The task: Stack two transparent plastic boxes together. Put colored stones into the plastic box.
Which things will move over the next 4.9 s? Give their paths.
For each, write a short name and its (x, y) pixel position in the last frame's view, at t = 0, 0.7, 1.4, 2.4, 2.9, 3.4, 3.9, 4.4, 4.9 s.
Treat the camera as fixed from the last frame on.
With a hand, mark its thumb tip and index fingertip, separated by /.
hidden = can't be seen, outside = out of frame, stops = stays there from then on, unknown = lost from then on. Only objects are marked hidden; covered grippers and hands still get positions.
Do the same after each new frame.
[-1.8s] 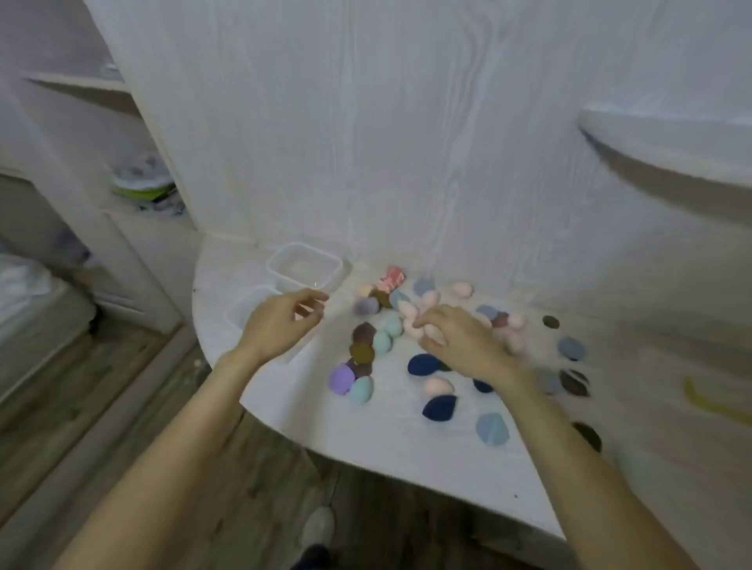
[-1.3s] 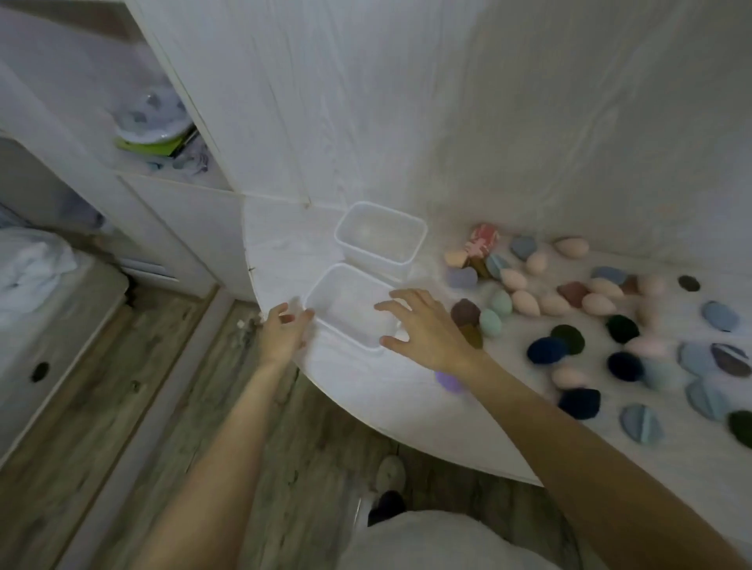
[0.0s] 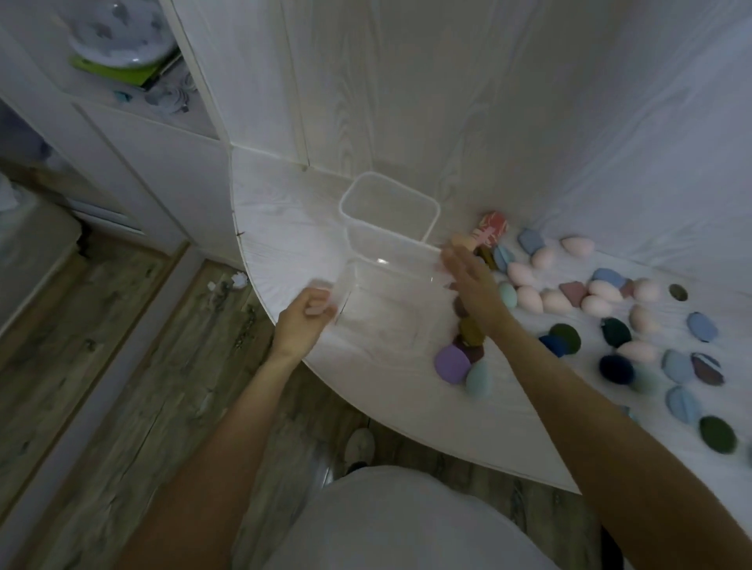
clear plastic box with hinged lid: (385, 308) (387, 313) (403, 306) (403, 306) (403, 306) (406, 305) (412, 304) stops
mint green egg-shaped stone: (477, 377) (477, 377) hidden (375, 324) (380, 338) hidden hidden hidden hidden
mint green egg-shaped stone: hidden hidden (494, 316) (429, 327) (415, 325) (395, 336) (404, 329) (405, 332) hidden
mint green egg-shaped stone: (506, 295) (506, 295) (506, 295) (506, 295) (506, 295) (506, 295) (496, 305) (417, 319) (420, 330)
left hand: (334, 303)/(332, 299) (361, 327)/(339, 312) (518, 378)/(496, 345) (377, 333)/(384, 320) (372, 356)/(386, 323) (386, 358)/(391, 325) (395, 346)/(404, 317) (415, 339)/(407, 320) (419, 340)/(418, 319)
right hand: (442, 252)/(433, 253) (454, 248)/(446, 242) (516, 309)/(500, 288) (439, 358)/(428, 339) (431, 325)/(416, 322) (402, 321)/(402, 306) (497, 312)/(505, 288) (427, 309)/(426, 302) (432, 315)/(439, 306)

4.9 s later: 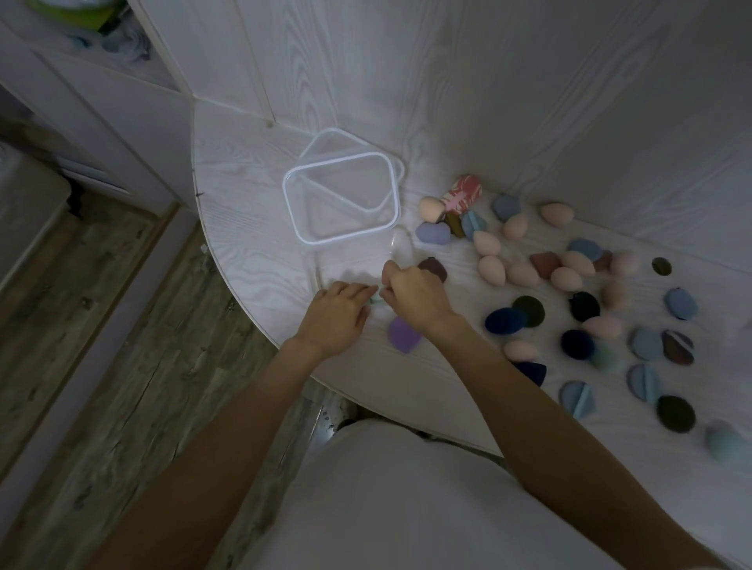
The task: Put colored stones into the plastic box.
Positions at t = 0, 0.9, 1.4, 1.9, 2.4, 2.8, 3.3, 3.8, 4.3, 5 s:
clear plastic box with hinged lid: (362, 273) (393, 269) (387, 265) (377, 265) (376, 265) (378, 267) (385, 267) (379, 272) (379, 271) (388, 270)
mint green egg-shaped stone: (376, 299) (396, 289) stops
mint green egg-shaped stone: (605, 355) (609, 365) (440, 283) (415, 279) stops
pale pink egg-shaped stone: (492, 270) (492, 270) (492, 270) (492, 270) (492, 270) (492, 270) (489, 268) (400, 258) (399, 265) (410, 259)
left hand: (365, 308)/(371, 287) (390, 303)/(397, 286) (392, 300)/(397, 278) (391, 296)/(394, 277) (395, 301)/(395, 273) (401, 299)/(392, 271) (399, 301)/(394, 284) (396, 302)/(390, 285) (409, 301)/(389, 262) (422, 293)/(401, 257)
right hand: (383, 283)/(392, 275) (602, 362)/(610, 360) (441, 292)/(444, 276) (415, 268)/(418, 260) (410, 265)/(408, 261) (430, 258)/(423, 252) (491, 277)/(495, 264) (400, 260)/(394, 247) (406, 262)/(395, 249) (473, 246)/(476, 228)

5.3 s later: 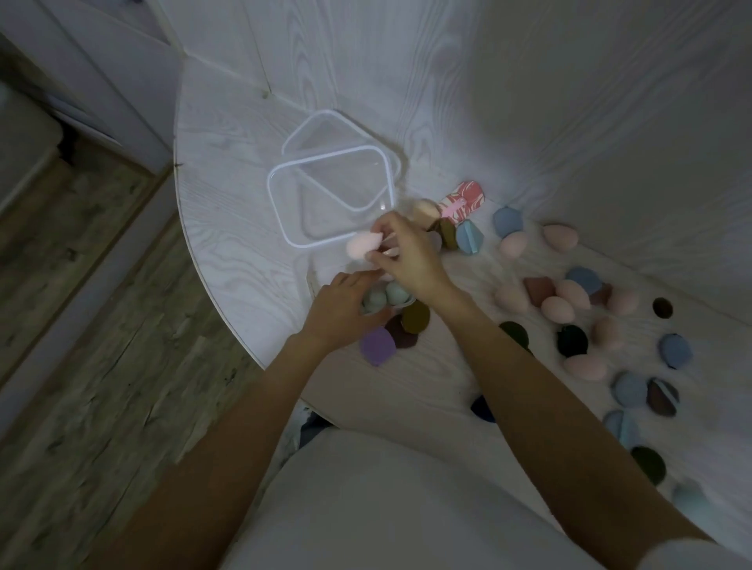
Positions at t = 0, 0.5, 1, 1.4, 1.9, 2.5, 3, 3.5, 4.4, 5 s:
clear plastic box with hinged lid: (358, 280) (357, 282) (365, 286) (365, 286) (366, 283) (376, 263) (366, 262) (363, 264) (366, 269) (380, 278)
pale pink egg-shaped stone: (364, 244) (369, 273) (380, 277) (381, 273) (384, 277) (382, 257) stops
pale pink egg-shaped stone: (513, 244) (513, 244) (513, 244) (513, 244) (513, 244) (511, 247) (361, 237) (354, 263) (363, 267) (373, 278)
left hand: (399, 311)/(383, 274) (353, 287)/(347, 255) (370, 282)/(370, 271) (373, 274)/(372, 259) (402, 314)/(385, 268) (379, 302)/(378, 253) (376, 300)/(372, 266) (356, 300)/(339, 257) (364, 305)/(358, 264) (378, 318)/(372, 274)
right hand: (370, 258)/(376, 237) (378, 272)/(366, 270) (402, 276)/(398, 280) (403, 267)/(396, 266) (413, 273)/(403, 268) (505, 243)/(507, 241) (365, 245)/(364, 226) (357, 266)/(356, 263) (383, 258)/(374, 251) (426, 274)/(416, 263)

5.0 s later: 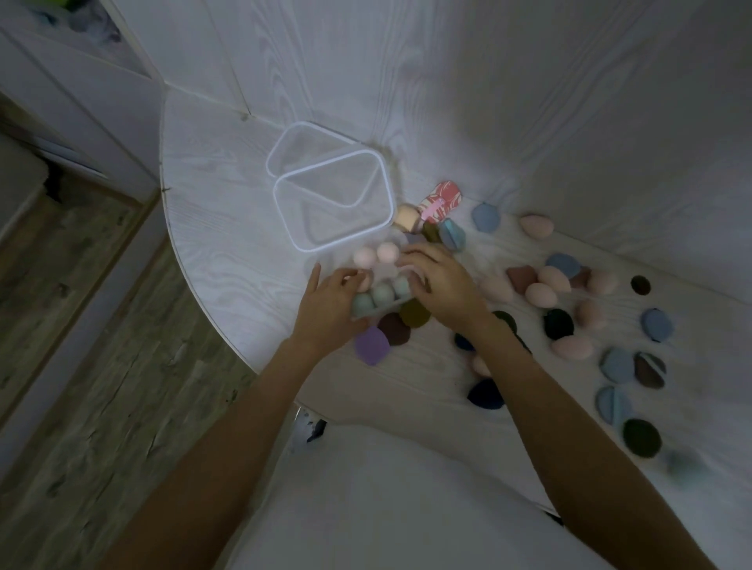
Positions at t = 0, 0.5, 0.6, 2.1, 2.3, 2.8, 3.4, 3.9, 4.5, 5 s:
clear plastic box with hinged lid: (369, 280) (363, 275) (363, 276) (353, 277) (355, 278) (353, 279) (357, 280) (364, 275) (371, 275) (372, 275)
pale pink egg-shaped stone: (364, 256) (364, 256) (364, 256) hidden (358, 257) (361, 261) (367, 273) (382, 277) stops
pale pink egg-shaped stone: (497, 288) (479, 264) (432, 247) (344, 277) (345, 278) (343, 278) hidden hidden hidden hidden
pale pink egg-shaped stone: (541, 295) (541, 295) (541, 295) (541, 295) (541, 295) (541, 295) (541, 295) (496, 281) (434, 262) hidden
left hand: (370, 318)/(361, 277) (361, 319)/(354, 274) (361, 321)/(350, 276) (346, 324)/(335, 271) (347, 324)/(337, 278) (345, 324)/(336, 284) (370, 318)/(360, 263) (352, 316)/(364, 270) (356, 316)/(375, 273) (352, 317)/(373, 275)
right hand: (412, 271)/(401, 262) (472, 274)/(481, 252) (424, 257)/(438, 235) (349, 278)/(346, 267) (366, 264)/(353, 252) (380, 273)/(372, 261) (379, 266)/(369, 258) (525, 294)/(512, 277) (432, 273)/(434, 250) (403, 275)/(405, 276)

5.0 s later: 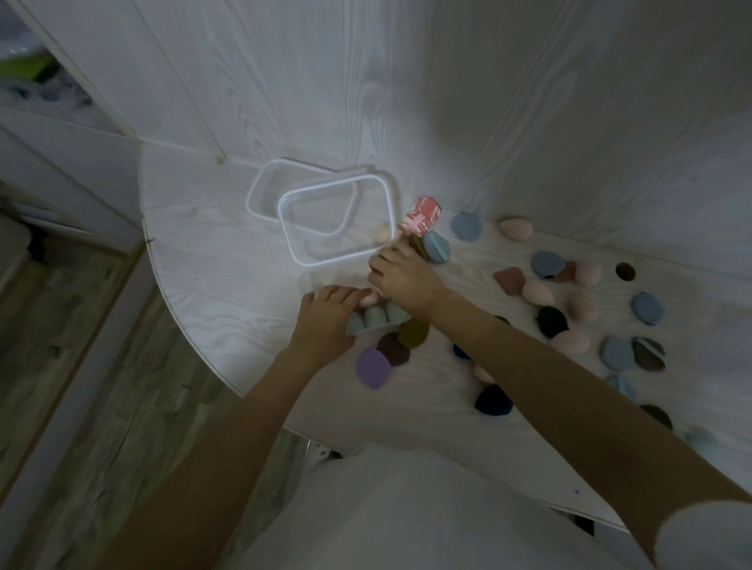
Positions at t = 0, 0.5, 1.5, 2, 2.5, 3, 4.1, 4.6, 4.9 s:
pale pink egg-shaped stone: (538, 293) (538, 293) (538, 293) (519, 284) (364, 282) (368, 283) stops
pale pink egg-shaped stone: (570, 342) (570, 342) (570, 342) (570, 342) (570, 342) (570, 342) hidden (541, 339) (418, 273)
left hand: (348, 342)/(363, 297) (346, 349)/(364, 303) (371, 337)/(370, 297) (370, 334)/(371, 292) (367, 333)/(368, 303) (367, 336)/(365, 303) (362, 339)/(374, 293) (361, 340)/(367, 288) (355, 341)/(345, 298)
right hand: (393, 294)/(395, 294) (369, 292)/(386, 294) (461, 290)/(452, 281) (527, 290)/(522, 284) (378, 284)/(373, 283) (371, 278)/(370, 275) (554, 344)/(540, 316) (546, 350)/(552, 335) (417, 276)/(414, 251)

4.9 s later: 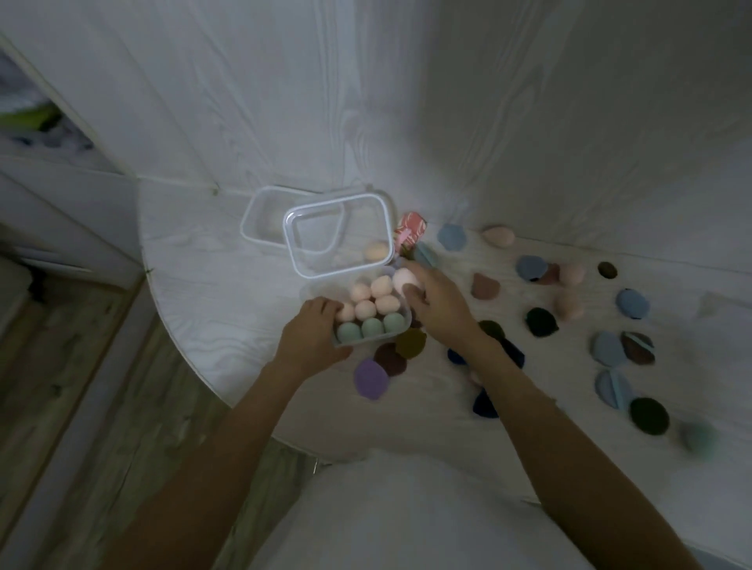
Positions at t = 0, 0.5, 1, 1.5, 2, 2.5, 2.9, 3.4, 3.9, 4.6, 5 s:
pale pink egg-shaped stone: (405, 282) (334, 293) (338, 293) (342, 293) (346, 294) (346, 294) (346, 294) (346, 294) hidden hidden hidden
pale pink egg-shaped stone: (498, 236) (498, 236) (498, 236) (498, 236) (498, 236) (505, 243) (397, 281) (330, 293) (322, 292) hidden hidden
pale pink egg-shaped stone: (569, 306) (569, 306) (569, 306) (569, 306) (577, 297) (561, 308) (489, 310) (438, 286) (431, 284) stops
left hand: (350, 353)/(338, 312) (348, 350)/(335, 313) (350, 359)/(339, 323) (366, 315)/(361, 296) (507, 269)/(506, 236) (501, 245)/(497, 235) (402, 291)/(398, 274) (335, 299)/(332, 287) (325, 294)/(321, 292) (322, 328)/(319, 325) (328, 328)/(322, 331)
right hand: (405, 284)/(400, 261) (353, 300)/(350, 303) (347, 296)/(349, 299) (385, 293)/(378, 292) (566, 301)/(576, 298) (559, 326)/(557, 305) (481, 318)/(489, 298) (436, 295)/(443, 278) (342, 323)/(339, 312) (342, 323)/(348, 321) (345, 330)/(354, 319)

